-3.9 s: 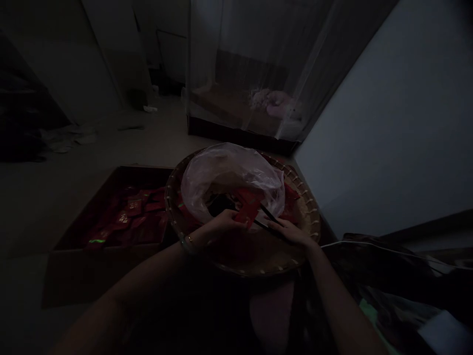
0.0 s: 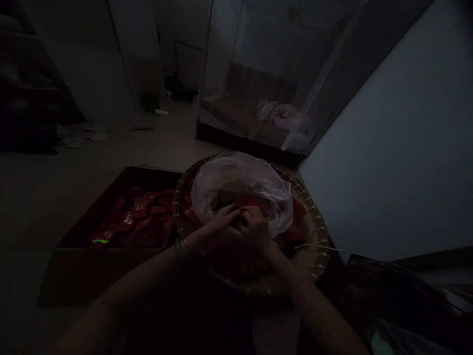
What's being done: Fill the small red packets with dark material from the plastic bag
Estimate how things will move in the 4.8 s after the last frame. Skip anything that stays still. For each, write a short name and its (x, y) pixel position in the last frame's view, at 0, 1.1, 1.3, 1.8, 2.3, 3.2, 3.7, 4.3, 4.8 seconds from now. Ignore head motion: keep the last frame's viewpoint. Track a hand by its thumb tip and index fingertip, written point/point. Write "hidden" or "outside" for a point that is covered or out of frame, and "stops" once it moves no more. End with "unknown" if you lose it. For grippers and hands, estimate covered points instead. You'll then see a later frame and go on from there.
small red packet: (240, 212) (240, 205) (238, 205) (238, 209) (229, 202) (230, 205) (231, 206) (227, 206) (232, 206)
left hand: (240, 211)/(243, 210) (232, 203)/(234, 201) (230, 199)/(234, 196) (233, 212)/(239, 202) (226, 207)/(230, 194) (229, 209)/(232, 199) (227, 211)/(233, 202) (229, 213)/(233, 203) (233, 212)/(233, 198)
right hand: (242, 216)/(240, 217) (244, 205)/(242, 204) (244, 203)/(239, 208) (239, 202)/(235, 208) (237, 227)/(232, 212) (245, 210)/(242, 206) (245, 206)/(243, 204) (243, 186)/(237, 187) (240, 204)/(236, 203)

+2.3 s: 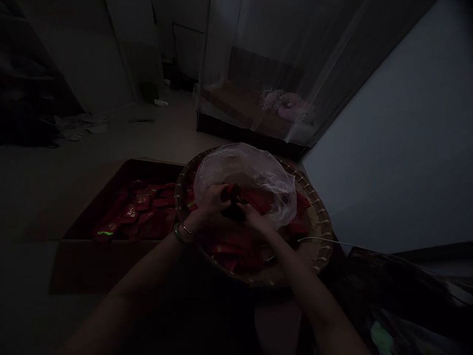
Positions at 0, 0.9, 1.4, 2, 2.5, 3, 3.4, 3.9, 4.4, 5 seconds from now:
black corded heat sealer: (281, 252) (281, 252) (281, 252) (281, 252) (281, 252) (281, 252) (281, 252) (281, 252) (279, 250) (279, 217)
small red packet: (231, 195) (233, 198) (234, 199) (230, 199) (234, 199) (238, 201) (242, 205) (245, 211) (241, 213) (255, 219)
left hand: (229, 200)/(233, 187) (231, 202)/(235, 193) (230, 204)/(235, 195) (232, 206)/(236, 196) (236, 205)/(235, 191) (235, 214)/(237, 204) (242, 207)/(242, 208) (248, 215)/(245, 215) (248, 218)/(247, 215) (260, 234)/(260, 230)
right hand: (240, 219)/(234, 205) (248, 203)/(245, 199) (248, 199)/(245, 197) (246, 179)/(240, 180) (242, 197)/(239, 196) (249, 194)/(248, 196) (248, 202)/(248, 200) (264, 217)/(263, 216) (277, 261)/(267, 245) (275, 224)/(274, 211)

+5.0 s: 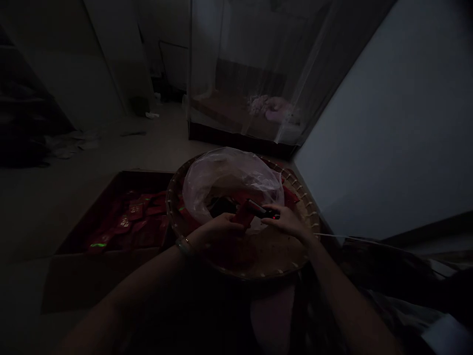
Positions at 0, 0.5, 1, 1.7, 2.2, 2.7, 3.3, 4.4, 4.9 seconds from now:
black corded heat sealer: (266, 212) (262, 210) (258, 209) (262, 212) (274, 244) (280, 246) stops
small red packet: (243, 216) (244, 216) (242, 217) (243, 218) (235, 224) (232, 233) (228, 245) stops
small red packet: hidden hidden hidden hidden hidden (246, 201) (242, 199) (227, 189) (228, 192)
left hand: (247, 229)/(248, 226) (247, 231)/(248, 229) (246, 231)/(246, 229) (242, 232)/(244, 231) (230, 237)/(230, 235) unknown
right hand: (262, 219)/(261, 207) (257, 215)/(256, 209) (252, 214)/(252, 208) (260, 219)/(258, 211) (260, 229)/(255, 225) (247, 199)/(245, 208) (244, 204)/(248, 199) (229, 198)/(227, 195) (233, 193)/(231, 183)

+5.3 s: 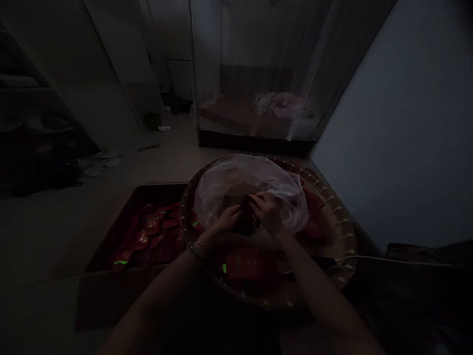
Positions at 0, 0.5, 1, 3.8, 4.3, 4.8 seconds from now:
small red packet: (247, 206) (246, 212) (246, 207) (233, 207) (235, 209) (247, 216)
right hand: (252, 202)/(248, 195) (251, 203)/(251, 206) (253, 201)/(251, 203) (243, 202)/(238, 199) (240, 208)/(241, 209) (254, 207)/(257, 214)

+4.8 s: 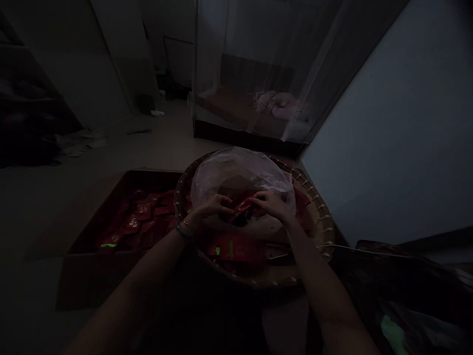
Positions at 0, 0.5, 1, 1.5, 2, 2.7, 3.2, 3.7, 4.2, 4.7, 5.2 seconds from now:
small red packet: (242, 206) (242, 205) (243, 212) (242, 213) (241, 211) (234, 200) (233, 204) (230, 203) (230, 203) (231, 201) (237, 201)
left hand: (235, 213)/(235, 210) (243, 220)/(243, 214) (246, 205)/(241, 215) (249, 210)/(247, 212) (248, 223)/(246, 214) (238, 208)/(237, 189) (232, 206)/(233, 199) (230, 208)/(231, 198) (231, 209)/(230, 198) (231, 208)/(230, 198) (238, 211)/(235, 199)
right hand: (249, 198)/(251, 205) (248, 203)/(247, 197) (248, 208)/(248, 200) (275, 246)/(270, 235) (269, 228)/(266, 217) (238, 200)/(238, 205) (236, 203)/(236, 209) (239, 225)/(232, 217) (244, 216)/(239, 212) (243, 191)/(238, 188) (245, 197)/(241, 195)

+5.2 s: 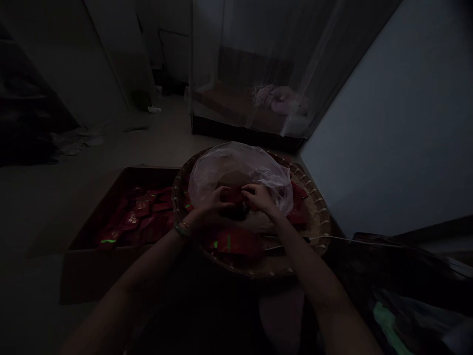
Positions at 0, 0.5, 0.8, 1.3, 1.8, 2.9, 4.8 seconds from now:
black corded heat sealer: (287, 244) (287, 244) (287, 244) (287, 244) (281, 242) (266, 201) (285, 247)
small red packet: (235, 196) (239, 205) (240, 205) (242, 206) (237, 207) (249, 210) (240, 239)
left hand: (235, 205)/(233, 194) (245, 217)/(244, 214) (250, 212)/(247, 214) (246, 215)/(245, 213) (245, 204)/(245, 205) (256, 221)/(254, 219) unknown
right hand: (243, 192)/(239, 190) (240, 194)/(242, 200) (242, 205)/(246, 203) (252, 199)/(253, 203) (280, 250)/(269, 235) (258, 204)/(258, 199) (241, 220)/(240, 203)

